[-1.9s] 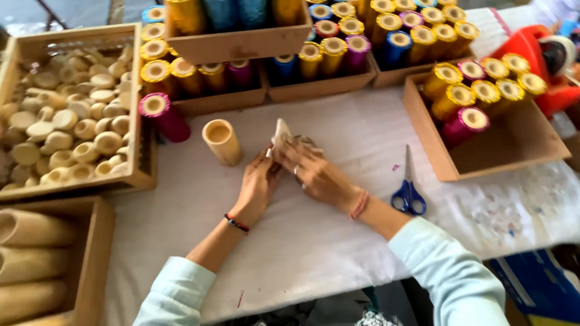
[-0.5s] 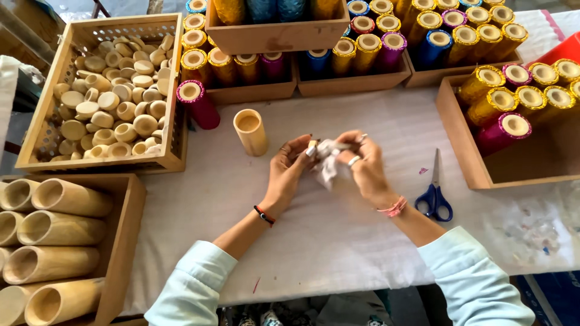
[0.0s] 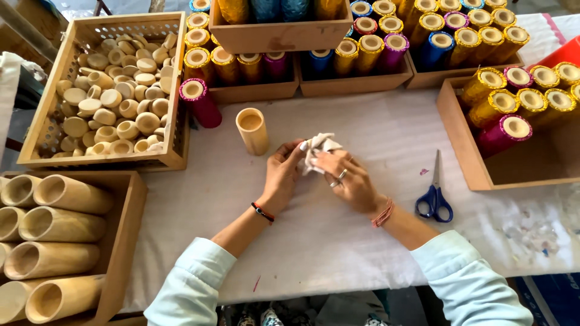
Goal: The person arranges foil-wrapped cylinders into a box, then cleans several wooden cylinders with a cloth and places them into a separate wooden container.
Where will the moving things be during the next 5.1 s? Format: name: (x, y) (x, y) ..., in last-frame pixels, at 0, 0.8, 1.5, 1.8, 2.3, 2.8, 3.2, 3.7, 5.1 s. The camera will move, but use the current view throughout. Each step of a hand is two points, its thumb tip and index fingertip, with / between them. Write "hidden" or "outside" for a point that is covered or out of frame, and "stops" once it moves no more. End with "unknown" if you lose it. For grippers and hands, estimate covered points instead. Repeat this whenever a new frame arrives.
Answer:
white cloth: (317, 149) (328, 154) (399, 120) (324, 141) (343, 154) (341, 152) (362, 132) (340, 153) (324, 164)
hollow wooden cylinder: (253, 131) (253, 131) (269, 131) (305, 156) (310, 158) (307, 160) (321, 155) (324, 165) (313, 156)
small round wooden cap: (304, 146) (345, 138) (387, 131) (377, 144) stops
left hand: (302, 147)/(303, 143) (312, 156)/(302, 147) (283, 140)/(267, 124) (311, 166)/(305, 141) (302, 153)/(308, 147) (294, 149)/(311, 155) (325, 174)/(307, 135) (332, 194)/(305, 133) (325, 183)/(304, 149)
right hand: (321, 168)/(317, 156) (336, 165)/(325, 146) (393, 129)/(399, 111) (335, 169)/(335, 145) (340, 164)/(344, 142) (335, 165)/(340, 139) (372, 133)/(361, 124) (336, 163)/(340, 140) (324, 177)/(327, 146)

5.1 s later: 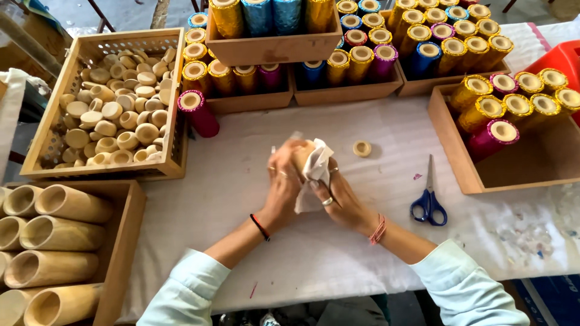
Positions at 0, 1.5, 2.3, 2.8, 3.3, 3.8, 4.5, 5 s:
white cloth: (315, 168) (319, 178) (323, 169) (319, 185) (319, 200) (362, 206) (336, 184) (319, 171)
hollow wooden cylinder: (305, 161) (307, 158) (324, 184) (316, 163) (307, 168) (335, 182) (324, 163) (310, 143)
left hand: (318, 187)/(296, 153) (326, 181)/(289, 140) (331, 195)/(312, 143) (326, 197)/(301, 147) (328, 196)/(290, 145) (343, 212)/(322, 155) (332, 180)/(308, 143) (320, 173)/(295, 132)
right hand: (316, 181)/(318, 150) (322, 171)/(328, 162) (321, 171)/(324, 135) (322, 185)/(326, 147) (321, 192)/(318, 155) (373, 143)/(361, 150) (336, 173)/(333, 141) (321, 160)/(320, 134)

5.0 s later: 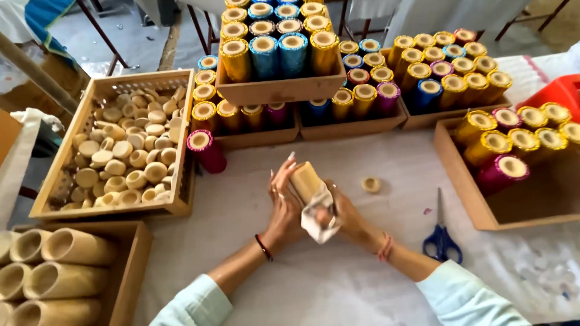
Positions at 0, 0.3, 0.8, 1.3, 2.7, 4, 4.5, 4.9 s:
white cloth: (319, 216) (344, 200) (322, 214) (317, 225) (342, 198) (344, 207) (338, 207) (336, 191)
hollow wooden cylinder: (309, 187) (327, 220) (318, 194) (313, 202) (329, 226) (330, 225) (308, 204) (319, 224)
left hand: (321, 215)/(293, 178) (336, 240)/(318, 192) (331, 220)/(303, 182) (328, 234)/(295, 183) (335, 254)/(319, 201) (338, 251)/(315, 202) (327, 224)/(293, 206) (329, 236)/(323, 205)
right hand: (321, 205)/(318, 178) (317, 208)/(316, 183) (323, 207)/(319, 187) (316, 218)/(314, 194) (341, 196)/(322, 188) (334, 202)/(321, 195) (332, 197)/(309, 201) (331, 192)/(325, 187)

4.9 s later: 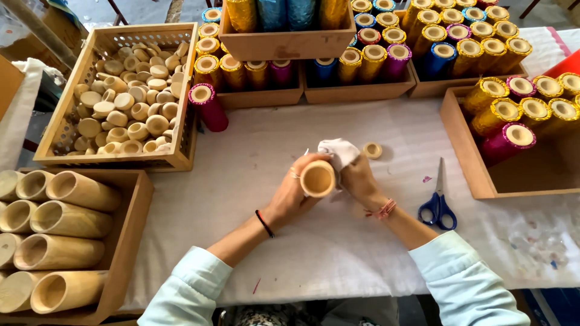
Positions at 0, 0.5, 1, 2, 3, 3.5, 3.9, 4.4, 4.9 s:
white cloth: (339, 152) (316, 124) (334, 157) (345, 129) (316, 159) (323, 166) (320, 141) (326, 142) (332, 155)
hollow wooden cylinder: (318, 178) (309, 155) (300, 160) (311, 159) (307, 166) (307, 157) (329, 178) (323, 174) (313, 158)
left hand: (328, 192)/(324, 158) (317, 172)/(302, 138) (271, 142)/(288, 152) (316, 174)/(308, 148) (328, 189)/(293, 138) (327, 183)/(285, 132) (329, 202)/(317, 158) (327, 194)/(308, 149) (327, 179)/(293, 153)
right hand: (333, 152)/(328, 148) (320, 159)/(327, 145) (321, 172)/(331, 160) (359, 133)/(359, 132) (318, 174)/(322, 156) (312, 168)/(320, 147) (342, 149)/(318, 147) (321, 162)/(325, 134) (334, 149)/(318, 153)

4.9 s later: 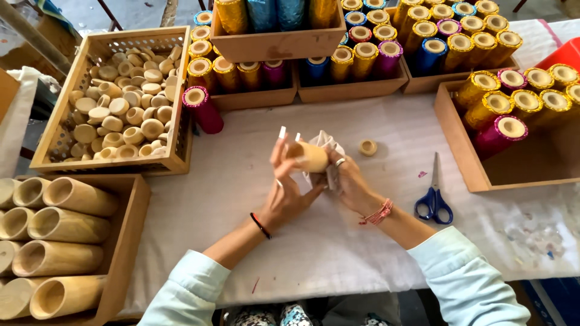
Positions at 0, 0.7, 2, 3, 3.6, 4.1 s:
white cloth: (328, 154) (332, 151) (331, 159) (340, 151) (295, 171) (303, 145)
hollow wooden cylinder: (309, 158) (297, 146) (301, 165) (307, 166) (308, 154) (300, 167)
left hand: (324, 178)/(288, 154) (313, 166)/(300, 143) (287, 158)/(301, 159) (300, 165)/(299, 155) (272, 150)/(302, 147) (261, 150)/(298, 147)
right hand: (330, 148)/(315, 152) (337, 144)/(338, 139) (326, 162)/(331, 159) (337, 148)/(338, 157) (302, 204)/(294, 177) (313, 178)/(300, 165)

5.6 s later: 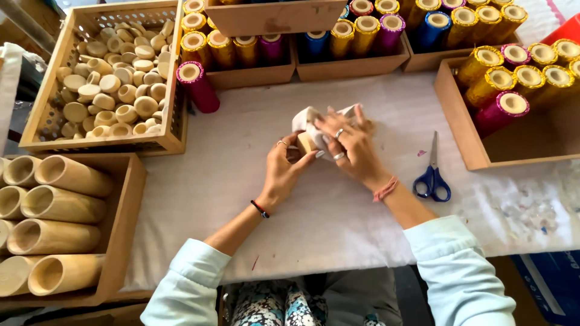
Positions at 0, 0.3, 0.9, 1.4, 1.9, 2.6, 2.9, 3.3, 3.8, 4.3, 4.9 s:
white cloth: (317, 124) (307, 128) (328, 111) (333, 114) (323, 116) (313, 116) (303, 127) (325, 122) (311, 128) (306, 126) (329, 109)
right hand: (328, 134)/(317, 120) (314, 154)/(304, 141) (345, 129)/(336, 120) (344, 133)/(336, 116) (340, 140)/(330, 126) (335, 144)/(319, 124) (320, 158)/(304, 139) (326, 145)/(320, 133) (318, 157)/(302, 142) (316, 156)/(299, 137) (339, 133)/(324, 112)

